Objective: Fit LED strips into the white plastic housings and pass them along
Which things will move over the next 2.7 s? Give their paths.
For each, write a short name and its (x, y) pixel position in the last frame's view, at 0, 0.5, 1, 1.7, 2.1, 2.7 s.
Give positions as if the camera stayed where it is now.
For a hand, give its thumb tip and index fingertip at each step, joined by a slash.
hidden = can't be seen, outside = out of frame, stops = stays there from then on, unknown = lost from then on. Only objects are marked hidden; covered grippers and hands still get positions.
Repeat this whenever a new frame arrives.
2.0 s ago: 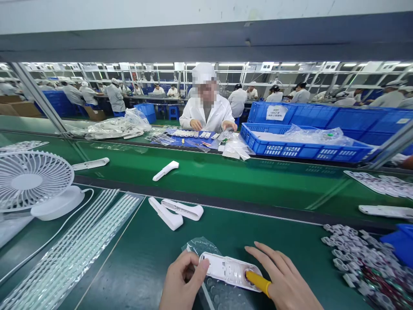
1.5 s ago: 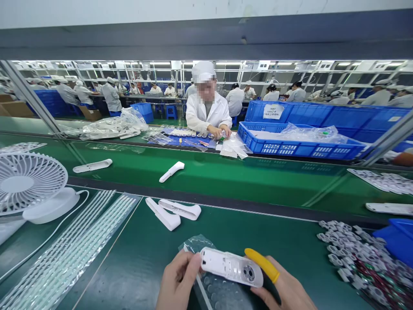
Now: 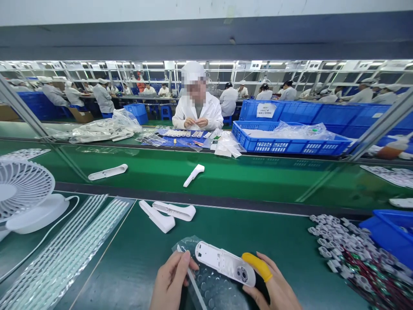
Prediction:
right hand: (248, 275)/(244, 258) (244, 280)/(244, 264) (249, 275)/(246, 257) (249, 278)/(247, 258) (248, 280)/(244, 261) (251, 283)/(247, 270)

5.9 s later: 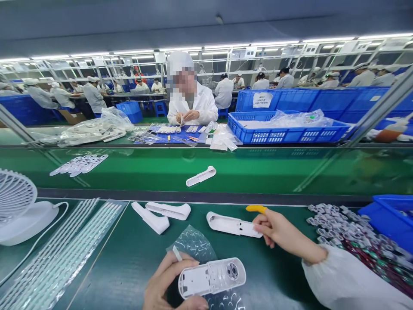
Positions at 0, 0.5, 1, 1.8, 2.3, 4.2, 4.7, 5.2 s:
white plastic housing: hidden (209, 278) (210, 276) (213, 281) (214, 287) (239, 177) (251, 182) (251, 182)
white plastic housing: (201, 177) (201, 177) (201, 177) (201, 177) (201, 177) (201, 177) (290, 177) (243, 258)
right hand: (255, 222)/(258, 225) (250, 248)/(240, 239) (246, 285)/(234, 255) unknown

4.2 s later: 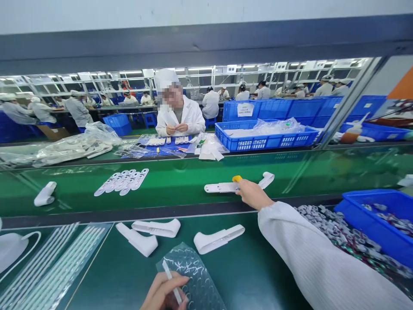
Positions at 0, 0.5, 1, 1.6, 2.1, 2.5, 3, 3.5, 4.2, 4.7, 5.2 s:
white plastic housing: (223, 188) (309, 202) stops
white plastic housing: (265, 181) (271, 183) (235, 270) (259, 284) (259, 284) (244, 284) (235, 286) (224, 298) (222, 309) (222, 308) (219, 300)
clear film sheet with white edge strip: hidden hidden hidden (187, 293) (185, 305) (198, 297) (190, 298) (187, 295) (188, 297) stops
right hand: (235, 190)/(236, 187) (266, 185)/(266, 186) (229, 262)/(240, 272) (194, 285)/(189, 292) (196, 290)/(192, 298) (251, 266)/(250, 262) (240, 244)/(247, 260) (228, 242)/(238, 264) (251, 301)/(251, 299) (269, 306)/(253, 290) (258, 305)/(247, 273)

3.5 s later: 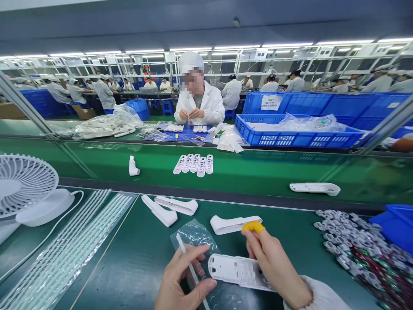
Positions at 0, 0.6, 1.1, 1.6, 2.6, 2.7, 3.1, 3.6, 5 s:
white plastic housing: (235, 225) (235, 225) (235, 225) (235, 225) (235, 225) (235, 225) (235, 225) (235, 225) (232, 268)
white plastic housing: (242, 272) (240, 279) (242, 278) (240, 271) (386, 196) stops
clear film sheet with white edge strip: (205, 263) (207, 264) (207, 266) (206, 266) (214, 268) (214, 269) (207, 270) (213, 268) (209, 254)
left hand: (210, 273)/(209, 249) (218, 280)/(214, 260) (217, 278)/(213, 257) (214, 275)/(211, 254) (211, 266)/(206, 235) (211, 266)/(206, 235) (211, 269)/(207, 240) (206, 258)/(206, 241) (216, 282)/(217, 257)
right hand: (247, 227)/(254, 249) (265, 282)/(264, 280) (284, 291)/(268, 274) (272, 287)/(264, 258) (226, 261)/(222, 261) (223, 261)/(218, 263) (216, 263)/(213, 272) (230, 233)/(221, 232) (259, 265)/(255, 259)

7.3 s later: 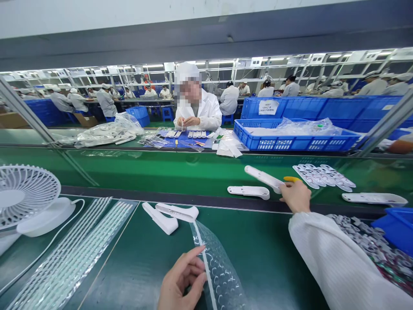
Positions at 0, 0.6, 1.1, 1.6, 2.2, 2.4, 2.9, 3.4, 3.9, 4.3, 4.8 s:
white plastic housing: (265, 179) (231, 231) (232, 232) (232, 232) (228, 231) (234, 233) (236, 273) stops
clear film sheet with white edge strip: (218, 267) (218, 270) (210, 271) (212, 272) (213, 270) (210, 269) (208, 256) stops
left hand: (208, 267)/(205, 246) (207, 266)/(204, 243) (207, 272)/(205, 244) (209, 274)/(208, 249) (204, 265)/(210, 259) (205, 263)/(208, 259) (217, 282)/(215, 262) stops
right hand: (278, 181)/(281, 184) (245, 235)/(241, 235) (220, 264)/(216, 272) (223, 266)/(219, 276) (237, 220)/(234, 225) (246, 223)/(244, 230) (254, 255)/(245, 248) (273, 270)/(254, 264) (280, 272)/(259, 267) (265, 274)/(257, 248) (264, 274)/(255, 249)

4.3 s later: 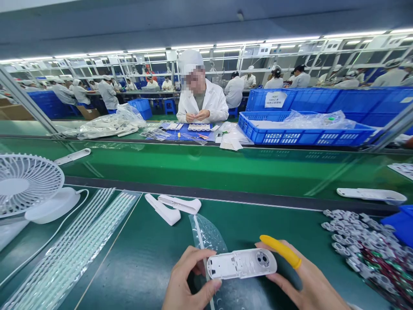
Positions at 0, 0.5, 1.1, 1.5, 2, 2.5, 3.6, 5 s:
white plastic housing: (241, 264) (240, 264) (249, 182) (255, 184) stops
white plastic housing: (180, 203) (180, 203) (180, 203) (180, 203) (180, 203) (180, 203) (236, 250) (236, 266)
clear film sheet with white edge strip: (210, 248) (210, 248) (218, 259) (216, 259) (208, 261) (213, 262) (212, 263) (209, 247)
left hand: (219, 274)/(217, 255) (218, 275)/(217, 256) (207, 257)/(203, 233) (207, 258)/(204, 235) (208, 260)/(205, 239) (206, 258)/(210, 243) (210, 261)/(206, 237) (217, 273)/(213, 249)
right hand: (267, 266)/(259, 242) (266, 266)/(257, 242) (263, 186)/(263, 188) (239, 219)/(235, 219) (215, 255)/(214, 264) (220, 231)/(218, 239) (255, 246)/(253, 254) (266, 270)/(258, 246)

